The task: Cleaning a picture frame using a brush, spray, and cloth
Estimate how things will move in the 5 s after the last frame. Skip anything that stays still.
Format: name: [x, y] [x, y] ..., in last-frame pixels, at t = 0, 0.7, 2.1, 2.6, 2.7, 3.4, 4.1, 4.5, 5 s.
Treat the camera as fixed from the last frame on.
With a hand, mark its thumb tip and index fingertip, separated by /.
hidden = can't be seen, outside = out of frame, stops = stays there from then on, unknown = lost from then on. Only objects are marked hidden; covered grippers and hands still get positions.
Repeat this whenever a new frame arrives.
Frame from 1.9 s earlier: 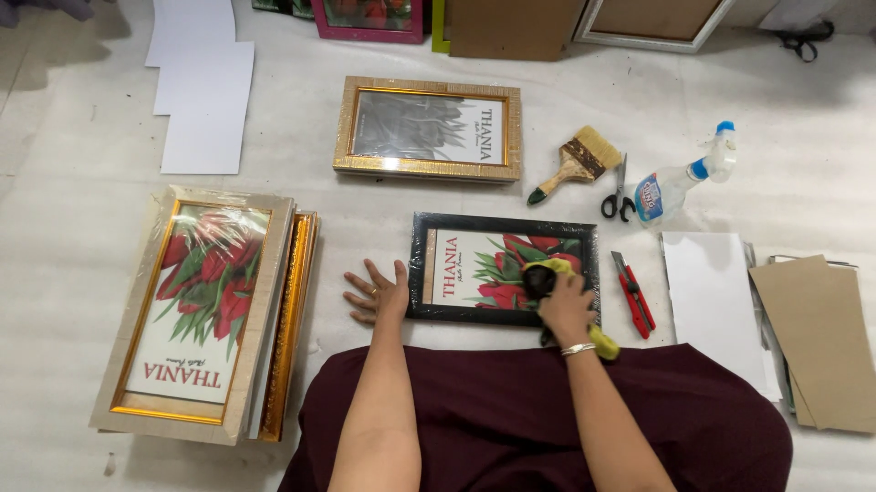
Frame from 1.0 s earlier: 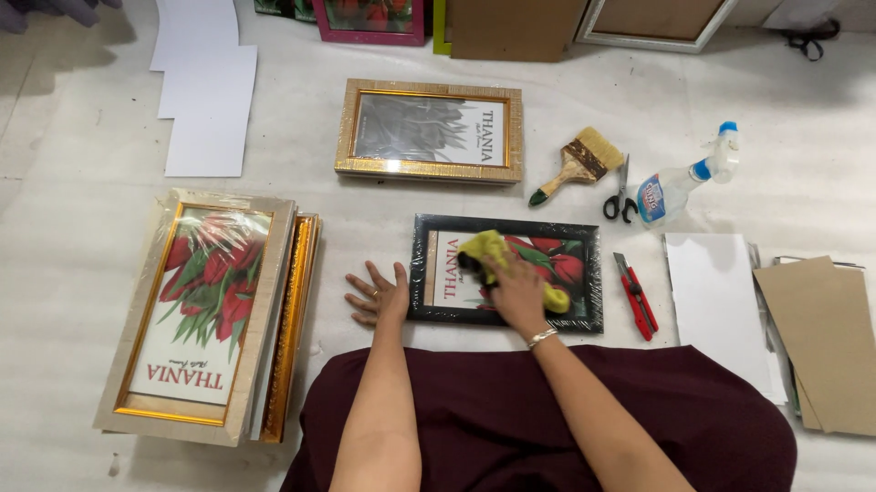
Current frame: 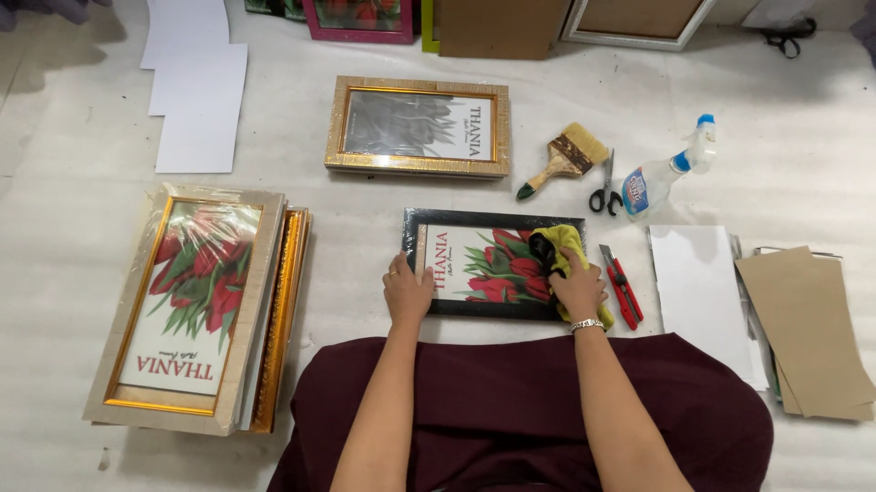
yellow and black cleaning cloth: [567, 267] [561, 264] [501, 274] [498, 271] [526, 267] [438, 292] [572, 259] [502, 256] [451, 278]
left hand: [429, 272]/[402, 254] [389, 265]/[370, 252] [373, 261]/[331, 262] [394, 262]/[334, 258] stops
right hand: [554, 273]/[564, 249] [537, 277]/[553, 259] [476, 281]/[491, 258] [488, 280]/[479, 256] [514, 275]/[512, 252] [419, 302]/[404, 282] [557, 254]/[557, 229] [485, 256]/[493, 229] [441, 282]/[421, 266]

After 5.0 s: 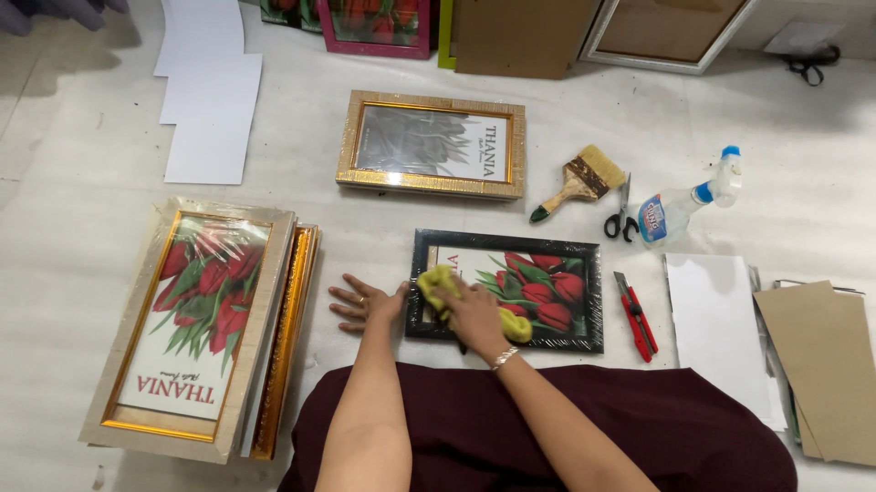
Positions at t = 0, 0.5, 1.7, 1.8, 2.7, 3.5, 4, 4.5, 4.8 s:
yellow and black cleaning cloth: [465, 302] [577, 297] [591, 313] [578, 310] [596, 328] [465, 323] [603, 329] [463, 314] [476, 307]
right hand: [454, 306]/[434, 289] [559, 292]/[565, 269] [576, 308]/[589, 285] [562, 308]/[577, 284] [573, 325]/[564, 317] [448, 332]/[431, 325] [584, 324]/[565, 316] [439, 321]/[428, 307] [457, 318]/[441, 293]

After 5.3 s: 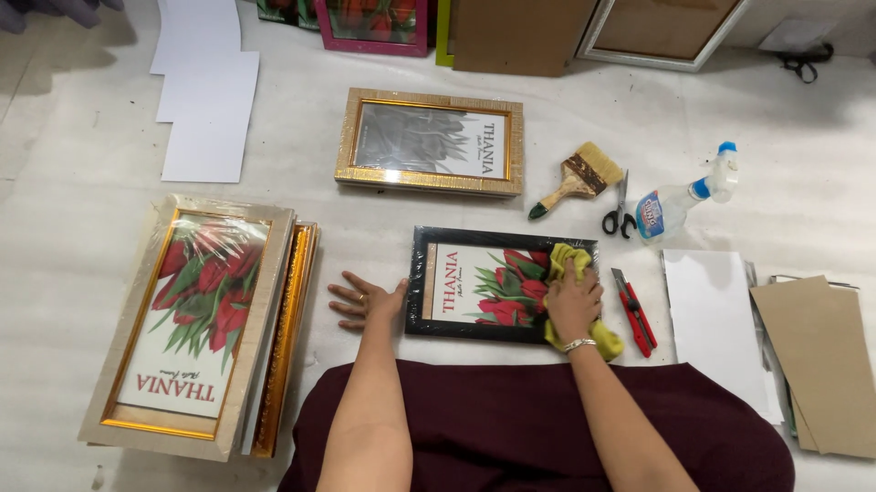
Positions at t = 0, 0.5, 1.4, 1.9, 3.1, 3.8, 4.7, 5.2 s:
yellow and black cleaning cloth: [575, 292] [445, 312] [561, 275] [468, 270] [580, 292] [478, 289] [573, 305] [452, 316]
right hand: [553, 285]/[566, 261] [423, 319]/[419, 287] [550, 267]/[570, 244] [443, 267]/[445, 237] [566, 283]/[579, 257] [452, 283]/[462, 249] [558, 295]/[582, 267] [428, 315]/[421, 291]

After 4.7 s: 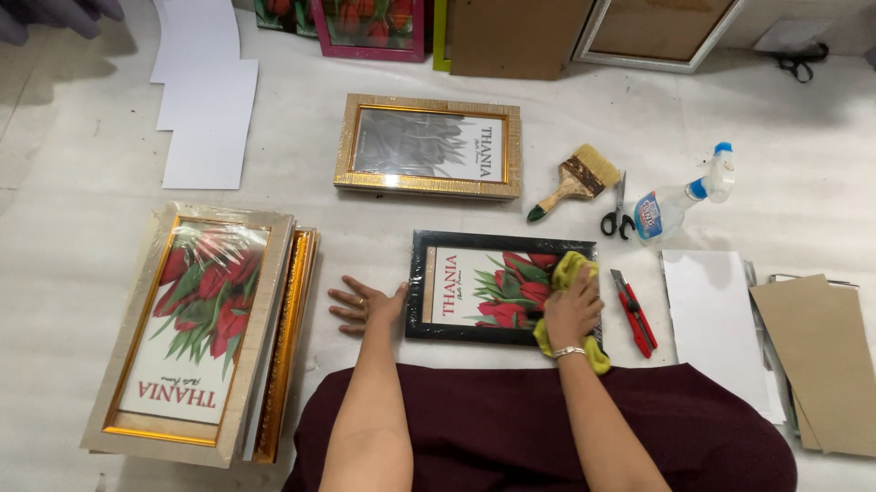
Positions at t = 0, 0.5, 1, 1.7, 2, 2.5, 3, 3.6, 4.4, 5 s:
yellow and black cleaning cloth: [574, 303] [452, 316] [597, 314] [463, 314] [554, 311] [522, 318] [482, 316] [578, 312] [539, 293] [534, 297]
right hand: [558, 294]/[582, 265] [428, 315]/[421, 291] [576, 303]/[575, 288] [434, 324]/[425, 313] [529, 330]/[519, 323] [484, 326]/[476, 319] [458, 326]/[444, 321] [548, 317]/[530, 309] [516, 283]/[520, 272] [509, 288]/[522, 266]

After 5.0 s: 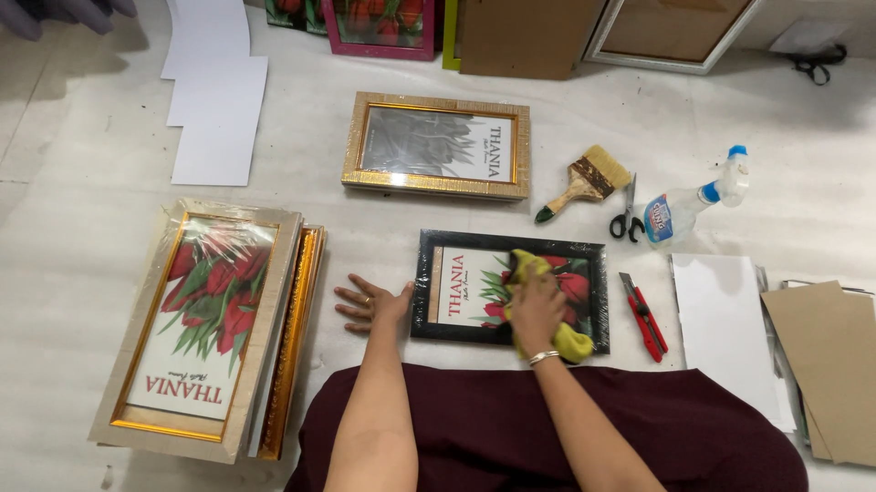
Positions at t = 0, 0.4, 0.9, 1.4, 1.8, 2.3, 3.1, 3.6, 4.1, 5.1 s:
yellow and black cleaning cloth: [542, 301] [452, 310] [513, 278] [575, 281] [460, 274] [519, 286] [473, 294] [550, 288] [558, 313] [591, 320]
right hand: [517, 290]/[530, 268] [425, 317]/[414, 293] [492, 273]/[490, 244] [554, 270]/[575, 247] [437, 281]/[435, 247] [504, 288]/[499, 262] [448, 301]/[443, 270] [536, 292]/[527, 266] [543, 316]/[538, 294] [569, 323]/[556, 301]

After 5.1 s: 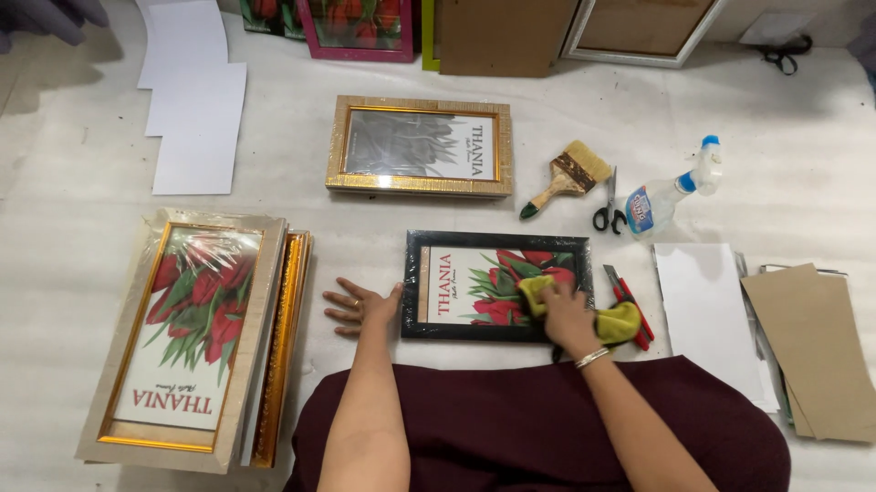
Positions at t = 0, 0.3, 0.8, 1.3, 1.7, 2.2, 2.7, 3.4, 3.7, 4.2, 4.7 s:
yellow and black cleaning cloth: [578, 312] [468, 314] [519, 290] [541, 281] [429, 274] [508, 266] [577, 279] [579, 272] [561, 270] [551, 279] [507, 308]
right hand: [557, 315]/[544, 295] [450, 324]/[431, 310] [499, 290]/[496, 266] [522, 270]/[537, 245] [414, 280]/[405, 251] [492, 260]/[494, 230] [565, 275]/[570, 249] [568, 270]/[560, 242] [547, 273]/[536, 251] [523, 284]/[512, 268] [478, 317]/[468, 297]

